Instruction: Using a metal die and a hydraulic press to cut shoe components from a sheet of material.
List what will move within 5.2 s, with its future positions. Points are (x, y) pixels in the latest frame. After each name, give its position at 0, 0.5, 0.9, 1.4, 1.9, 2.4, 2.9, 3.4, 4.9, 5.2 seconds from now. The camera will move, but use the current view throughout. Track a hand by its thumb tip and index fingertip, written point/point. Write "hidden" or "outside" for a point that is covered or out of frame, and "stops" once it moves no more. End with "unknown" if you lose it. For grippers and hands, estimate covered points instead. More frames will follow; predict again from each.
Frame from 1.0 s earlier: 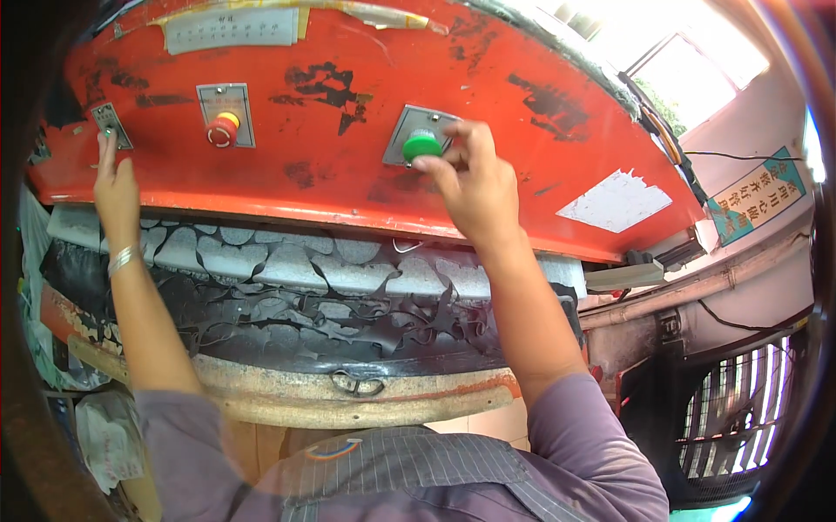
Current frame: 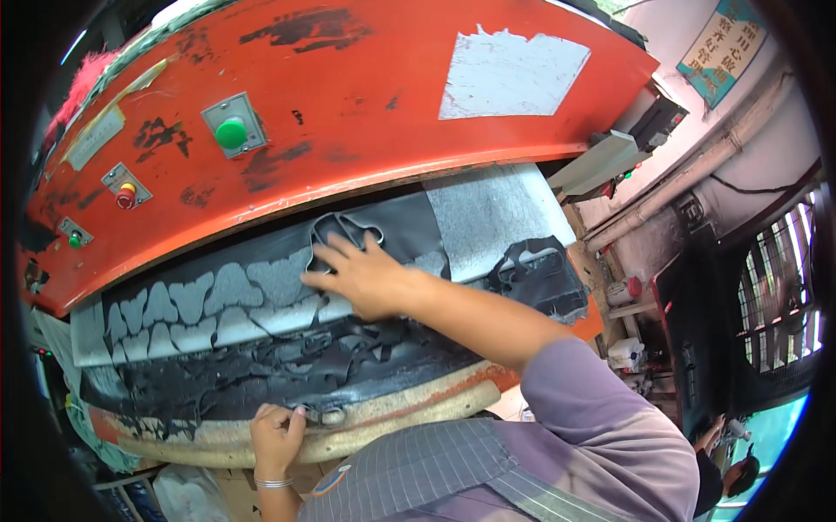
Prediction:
large metal cutting die: (346, 238) (393, 227) (412, 238) (418, 241) (408, 241) (412, 234) (414, 231) (424, 234) (420, 230) (412, 224)
sliding press table with wooden handle: (327, 337) (344, 337) stops
left hand: (304, 416)/(299, 420) (328, 323)/(326, 319) (395, 301)/(387, 283) (382, 246)/(371, 241) (375, 268)/(366, 236) (372, 270)/(355, 230) (378, 267)/(359, 226) (385, 267)/(371, 226) (378, 268)/(367, 231) (368, 261)/(353, 225)
right hand: (359, 304)/(320, 283) (385, 226)/(396, 193) (423, 259)/(428, 215) (438, 278)/(448, 257) (437, 276)/(440, 239) (436, 269)/(444, 200) (453, 245)/(423, 198) (447, 264)/(456, 235) (454, 267)/(456, 231) (450, 260)/(455, 222)

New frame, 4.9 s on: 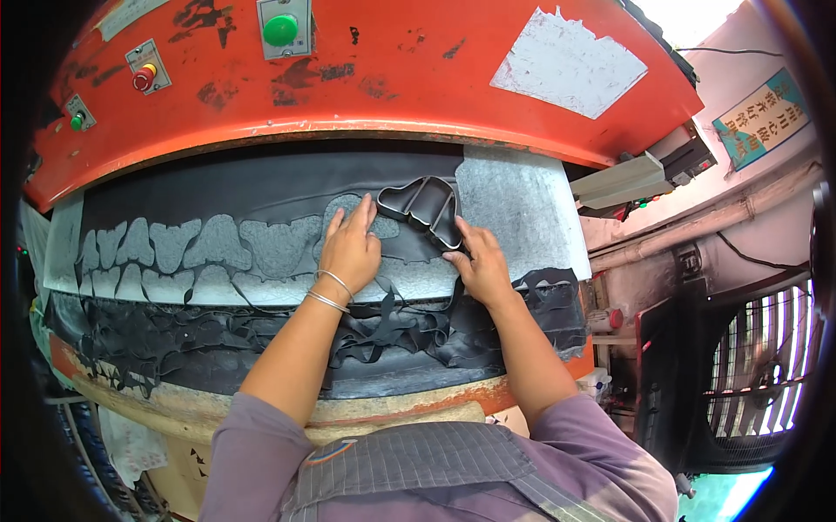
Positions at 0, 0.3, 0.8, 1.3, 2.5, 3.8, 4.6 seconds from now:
large metal cutting die: (423, 209) (417, 201) (434, 222) hidden (405, 379) hidden hidden
black cut shoe pieces: hidden hidden hidden hidden (381, 363) outside hidden
sliding press table with wooden handle: (327, 307) (327, 307) (327, 307) (298, 294) (268, 289) stops
left hand: (369, 238)/(367, 196) (360, 228)/(353, 185) (76, 193)/(57, 193) (281, 376)/(281, 368) (397, 382)/(373, 335) outside (299, 515)/(294, 515)
right hand: (447, 256)/(459, 219) (445, 247)/(461, 209) (273, 160)/(307, 107) (363, 390)/(359, 359) (419, 376)/(402, 326) (426, 182)/(421, 164) (490, 180)/(510, 162)

